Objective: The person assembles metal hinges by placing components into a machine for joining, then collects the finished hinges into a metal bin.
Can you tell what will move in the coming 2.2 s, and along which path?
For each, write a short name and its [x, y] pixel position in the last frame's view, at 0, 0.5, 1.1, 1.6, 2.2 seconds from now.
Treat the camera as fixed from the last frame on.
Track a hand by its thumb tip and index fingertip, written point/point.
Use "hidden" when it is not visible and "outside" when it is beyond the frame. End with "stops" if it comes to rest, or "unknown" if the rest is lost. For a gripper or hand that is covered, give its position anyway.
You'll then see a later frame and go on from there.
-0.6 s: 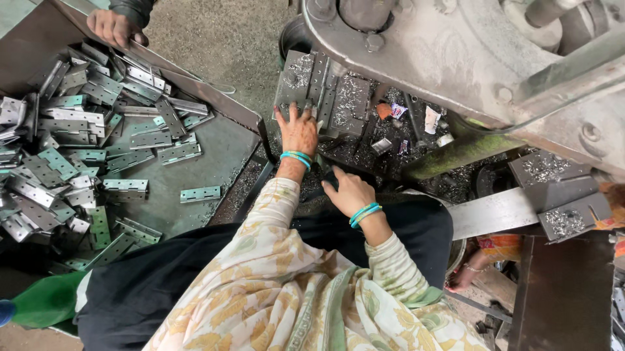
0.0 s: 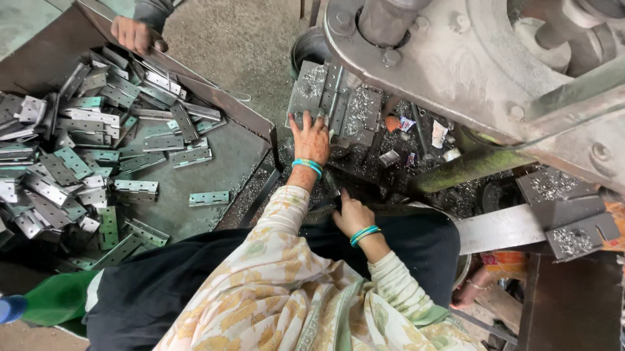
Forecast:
steel hinge leaf: [330, 117] [330, 115] [329, 107] [331, 100] [331, 101]
dark metal hinge piece: [332, 185] [332, 188] [331, 187] [331, 192] [329, 200]
left hand: [324, 132]/[324, 119] [324, 135]/[325, 122] [324, 122]/[325, 111] [325, 117]/[326, 111] [327, 116]/[327, 108]
right hand: [335, 213]/[346, 187] [333, 215]/[344, 189] [333, 212]/[341, 189] [332, 220]/[340, 195] [333, 230]/[338, 203]

